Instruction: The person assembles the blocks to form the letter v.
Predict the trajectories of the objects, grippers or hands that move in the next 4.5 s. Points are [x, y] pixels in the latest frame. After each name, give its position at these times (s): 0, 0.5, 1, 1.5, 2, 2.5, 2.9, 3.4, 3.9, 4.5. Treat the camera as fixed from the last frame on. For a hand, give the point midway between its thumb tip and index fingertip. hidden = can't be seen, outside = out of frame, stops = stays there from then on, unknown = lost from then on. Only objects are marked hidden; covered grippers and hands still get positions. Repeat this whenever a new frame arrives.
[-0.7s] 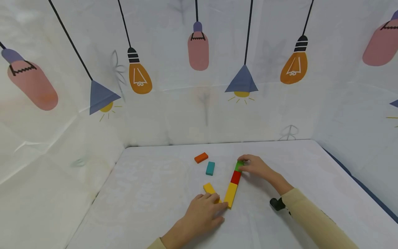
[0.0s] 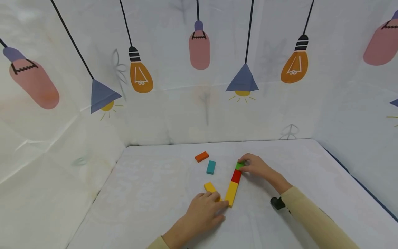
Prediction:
left hand: [229, 215] [229, 215] [231, 211] [220, 195] [216, 188] [213, 178] [211, 172] stops

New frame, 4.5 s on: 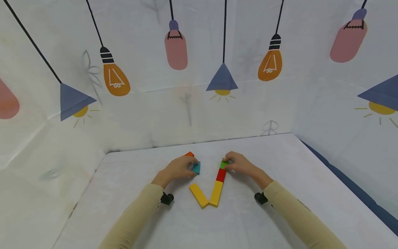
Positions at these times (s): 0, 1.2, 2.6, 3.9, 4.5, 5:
teal block: [196, 168] [191, 167] [187, 176] stops
left hand: [197, 172] [191, 172] [187, 181] [188, 180] stops

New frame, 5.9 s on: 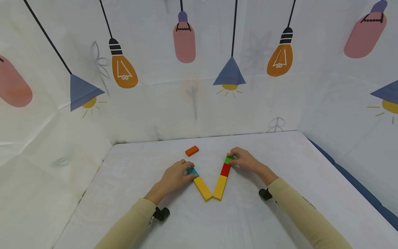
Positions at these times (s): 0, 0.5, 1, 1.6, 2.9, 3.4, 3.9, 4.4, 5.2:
left hand: [195, 174] [195, 173] [195, 172] [187, 159] [186, 152] [189, 152] [194, 153] [196, 155] [195, 157]

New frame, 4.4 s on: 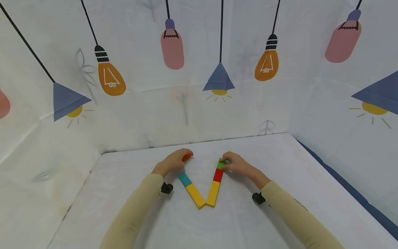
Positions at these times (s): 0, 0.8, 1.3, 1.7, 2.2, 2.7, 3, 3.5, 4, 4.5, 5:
orange block: [187, 157] [185, 159] [183, 160] [182, 161] [180, 162] [179, 164] [178, 165] stops
left hand: [187, 160] [187, 163] [185, 163] [184, 164] [181, 165] [180, 168] stops

